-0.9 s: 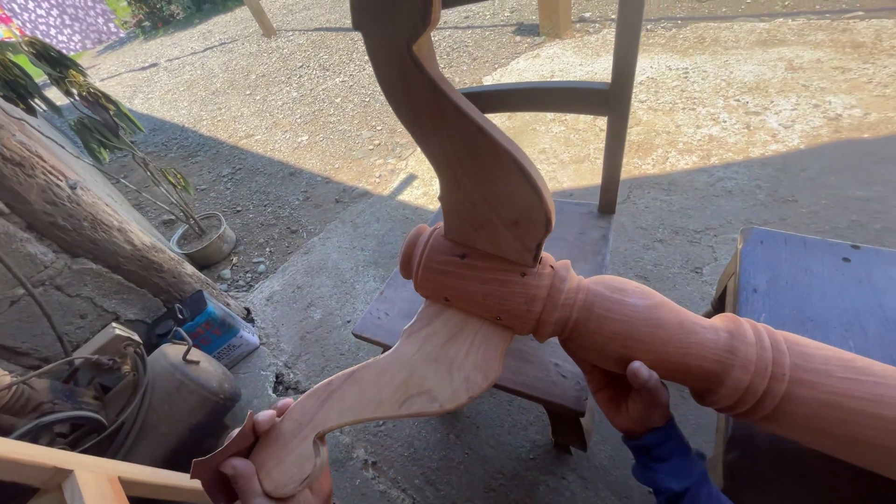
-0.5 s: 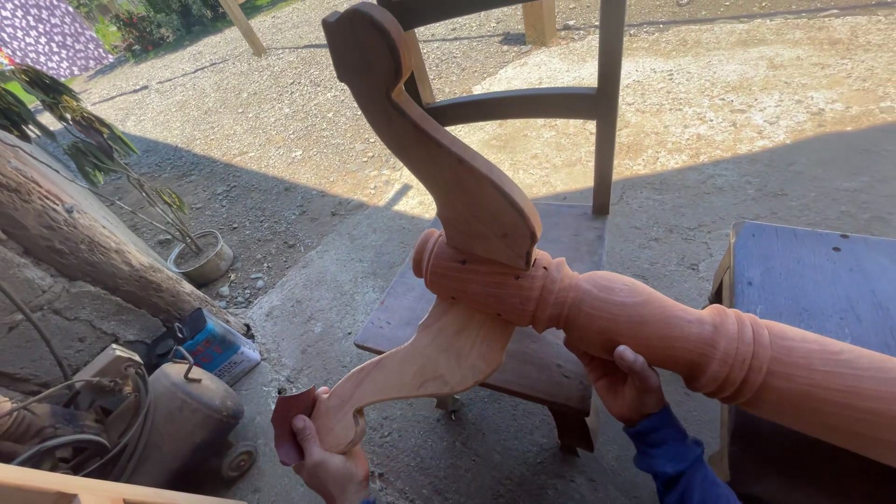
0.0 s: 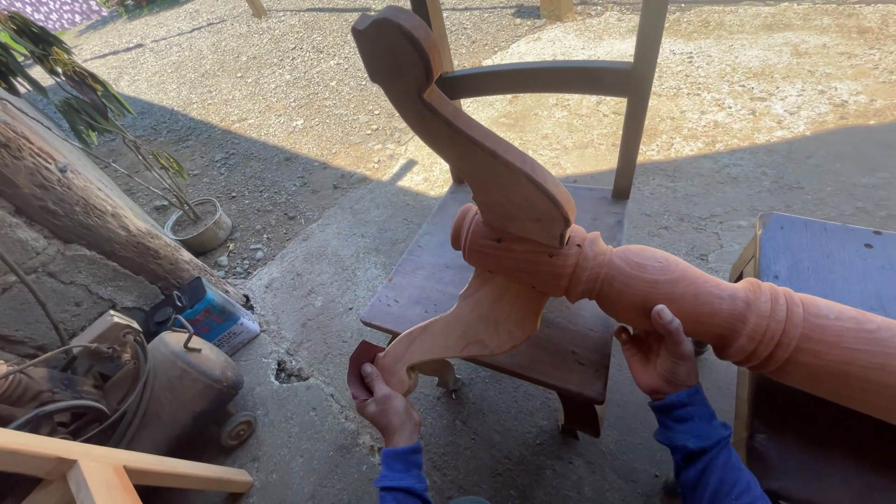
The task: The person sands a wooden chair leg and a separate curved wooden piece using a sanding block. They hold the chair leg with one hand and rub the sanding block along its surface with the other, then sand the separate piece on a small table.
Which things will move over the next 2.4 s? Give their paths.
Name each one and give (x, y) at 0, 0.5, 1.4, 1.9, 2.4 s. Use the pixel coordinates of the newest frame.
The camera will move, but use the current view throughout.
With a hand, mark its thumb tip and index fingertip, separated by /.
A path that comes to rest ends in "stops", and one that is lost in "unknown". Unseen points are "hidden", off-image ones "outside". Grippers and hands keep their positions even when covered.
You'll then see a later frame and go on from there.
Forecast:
wooden pedestal leg with curved feet: (571, 263) (583, 257) (580, 247) (594, 242) (595, 244)
piece of sandpaper: (363, 367) (384, 355) (418, 321) (469, 291) (438, 331)
left hand: (366, 365)/(363, 357) (386, 358)/(387, 354) (424, 339)/(417, 318) (479, 313)/(466, 287) (451, 336)/(434, 322)
right hand: (659, 313)/(653, 281) (674, 300)/(667, 273) (599, 305)/(633, 233) (603, 290)/(644, 237) (609, 290)/(647, 244)

